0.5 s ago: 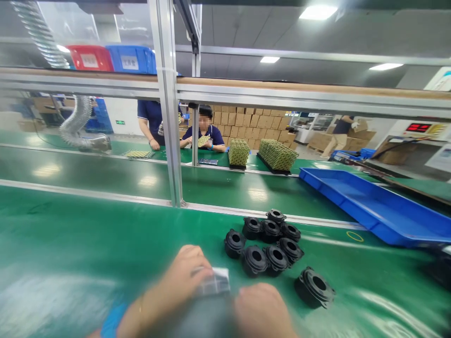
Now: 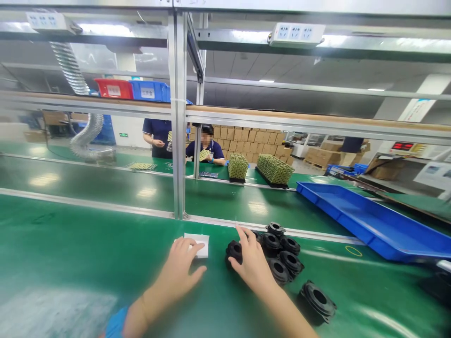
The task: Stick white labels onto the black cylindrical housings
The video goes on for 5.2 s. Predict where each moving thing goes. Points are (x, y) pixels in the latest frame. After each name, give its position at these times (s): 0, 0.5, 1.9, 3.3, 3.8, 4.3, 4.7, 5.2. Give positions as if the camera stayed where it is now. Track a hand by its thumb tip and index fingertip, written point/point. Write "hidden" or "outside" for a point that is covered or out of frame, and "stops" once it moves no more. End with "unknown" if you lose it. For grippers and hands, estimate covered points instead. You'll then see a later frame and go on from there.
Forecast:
black cylindrical housing: (235, 253) (235, 270) (229, 285) (226, 294) (216, 273) (214, 272) (214, 273) (216, 283)
small white label: (225, 259) (225, 246) (218, 258) (228, 263) (234, 263) (231, 268) (229, 271) (231, 275)
small white label: (233, 247) (234, 235) (223, 245) (231, 247) (239, 243) (236, 247) (233, 248) (237, 250)
left hand: (201, 268)/(205, 251) (220, 264)/(238, 287) (215, 271)/(240, 297) (219, 280)/(232, 287) (210, 265)/(218, 266) (208, 264)/(219, 265) (209, 266)/(219, 268) (213, 278)/(217, 274)
right hand: (235, 255)/(237, 227) (248, 252)/(237, 240) (236, 257)/(229, 251) (231, 270)/(234, 255) (242, 259)/(243, 251) (237, 263)/(241, 255) (235, 263)/(239, 256) (234, 272)/(238, 258)

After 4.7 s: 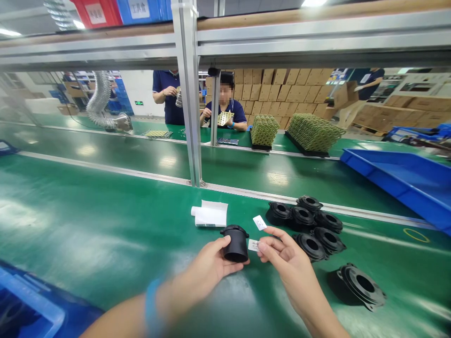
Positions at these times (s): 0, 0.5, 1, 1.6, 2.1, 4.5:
black cylindrical housing: (235, 243) (238, 251) (239, 256) (236, 250) (236, 251) (224, 243)
small white label: (254, 245) (256, 251) (253, 255) (255, 247) (261, 246) (254, 237)
small white label: (259, 223) (264, 225) (261, 228) (261, 224) (269, 223) (264, 216)
left hand: (230, 236)/(241, 238) (234, 248)/(238, 243) (236, 250)/(242, 246) (229, 239)/(242, 243) (228, 235)/(243, 242) (240, 239)/(240, 232)
right hand: (262, 240)/(266, 231) (260, 248)/(265, 234) (258, 255)/(262, 236) (263, 242)/(267, 233) (269, 239)/(273, 230) (265, 239)/(274, 223)

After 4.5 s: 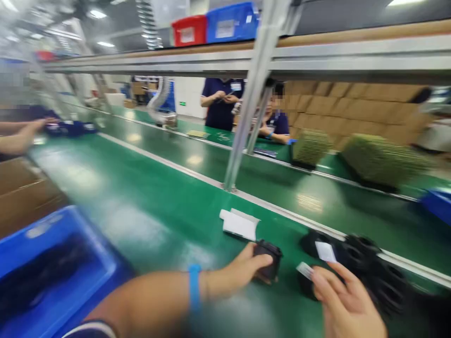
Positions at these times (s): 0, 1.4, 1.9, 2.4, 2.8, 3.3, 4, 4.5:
black cylindrical housing: (266, 261) (289, 275) (288, 277) (289, 277) (289, 277) (289, 278) (288, 277) (280, 266)
small white label: (305, 270) (301, 288) (296, 288) (296, 289) (295, 289) (295, 289) (295, 290) (288, 277)
small white label: (325, 252) (324, 262) (319, 261) (318, 261) (318, 262) (316, 261) (315, 262) (323, 263)
left hand: (291, 265)/(285, 257) (288, 264)/(296, 275) (291, 270)/(296, 276) (293, 272)/(298, 274) (293, 272)/(296, 273) (293, 273)/(295, 277) (288, 267)/(294, 271) (289, 267)/(287, 265)
right hand: (325, 279)/(336, 265) (317, 284)/(324, 272) (310, 284)/(320, 272) (309, 286)/(317, 271) (308, 285)/(316, 271) (307, 285)/(316, 272) (308, 286)/(316, 274) (317, 285)/(323, 273)

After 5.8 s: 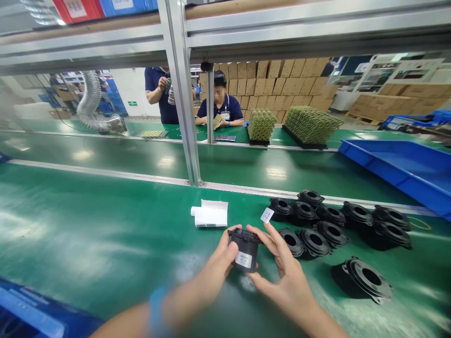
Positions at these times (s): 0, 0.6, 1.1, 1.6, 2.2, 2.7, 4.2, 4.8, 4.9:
black cylindrical housing: (245, 251) (241, 247) (241, 242) (239, 239) (234, 228) (232, 224) (234, 205) (236, 210) (236, 210)
small white label: (244, 259) (240, 255) (241, 250) (238, 242) (233, 220) (241, 234) hidden hidden hidden
small white label: (267, 215) (264, 215) (262, 213) (274, 209) (286, 206) hidden hidden hidden hidden
left hand: (237, 242)/(242, 229) (233, 231)/(245, 232) (244, 241)/(246, 227) (230, 224)/(246, 230) (226, 217)/(238, 225) (239, 234)/(232, 209) (242, 214)/(236, 195) (238, 215)/(232, 193) (237, 214)/(233, 195)
right hand: (252, 265)/(265, 223) (248, 259)/(260, 221) (247, 255)/(259, 221) (256, 249)/(272, 216) (274, 241)/(286, 209) (284, 258)/(287, 214) (284, 255)/(282, 217) stops

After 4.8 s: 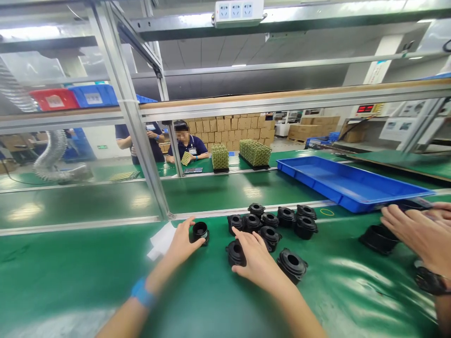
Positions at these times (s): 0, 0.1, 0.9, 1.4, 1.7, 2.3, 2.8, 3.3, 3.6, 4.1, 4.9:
black cylindrical housing: (237, 253) (236, 253) (222, 262) (204, 260) (200, 263) (204, 267) (208, 272) (200, 261) (197, 258) (196, 259) (200, 262)
small white label: hidden hidden (222, 225) (218, 225) (216, 230) (216, 234) (218, 234) (225, 231) (226, 242) (219, 254) (212, 267)
left hand: (202, 237)/(195, 218) (201, 237)/(196, 220) (198, 244)/(197, 226) (197, 260)/(216, 267) (202, 264)/(208, 253) (200, 259)/(222, 265) (206, 267)/(219, 266) (200, 258)/(210, 254) (193, 254)/(206, 255) (198, 257)/(203, 252) (203, 262)/(202, 251)
right hand: (238, 266)/(232, 229) (238, 266)/(232, 229) (227, 276)/(223, 232) (225, 259)/(221, 232) (223, 250)/(220, 237) (220, 250)/(220, 241) (221, 253)/(221, 242) (228, 245)/(228, 240) (229, 245)/(232, 248) (222, 252)/(225, 260) (214, 262)/(220, 273)

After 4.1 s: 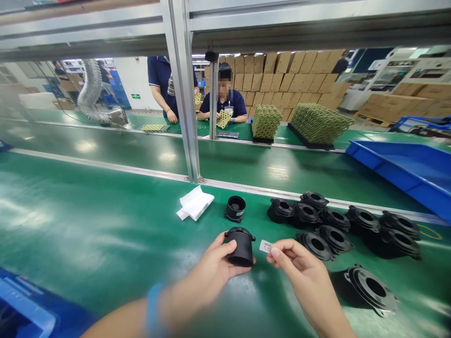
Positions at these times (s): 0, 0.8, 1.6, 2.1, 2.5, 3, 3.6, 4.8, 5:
black cylindrical housing: (240, 247) (242, 252) (243, 256) (243, 256) (243, 256) (243, 256) (239, 253) (241, 251) (238, 255)
small white label: (266, 247) (255, 258) (250, 263) (250, 265) (249, 266) (250, 266) (249, 263) (241, 261) (236, 260)
left hand: (237, 240)/(241, 233) (243, 248)/(238, 231) (243, 251)/(238, 232) (240, 249)/(239, 232) (241, 249)/(239, 232) (241, 250)/(239, 232) (244, 256)/(236, 230) (226, 231)/(240, 224) (246, 261)/(241, 235)
right hand: (273, 247)/(273, 256) (259, 255)/(263, 267) (255, 262)/(261, 274) (255, 265)/(262, 277) (254, 265)/(262, 278) (255, 265)/(262, 278) (254, 261)/(257, 270) (247, 269)/(252, 234) (243, 273)/(248, 239)

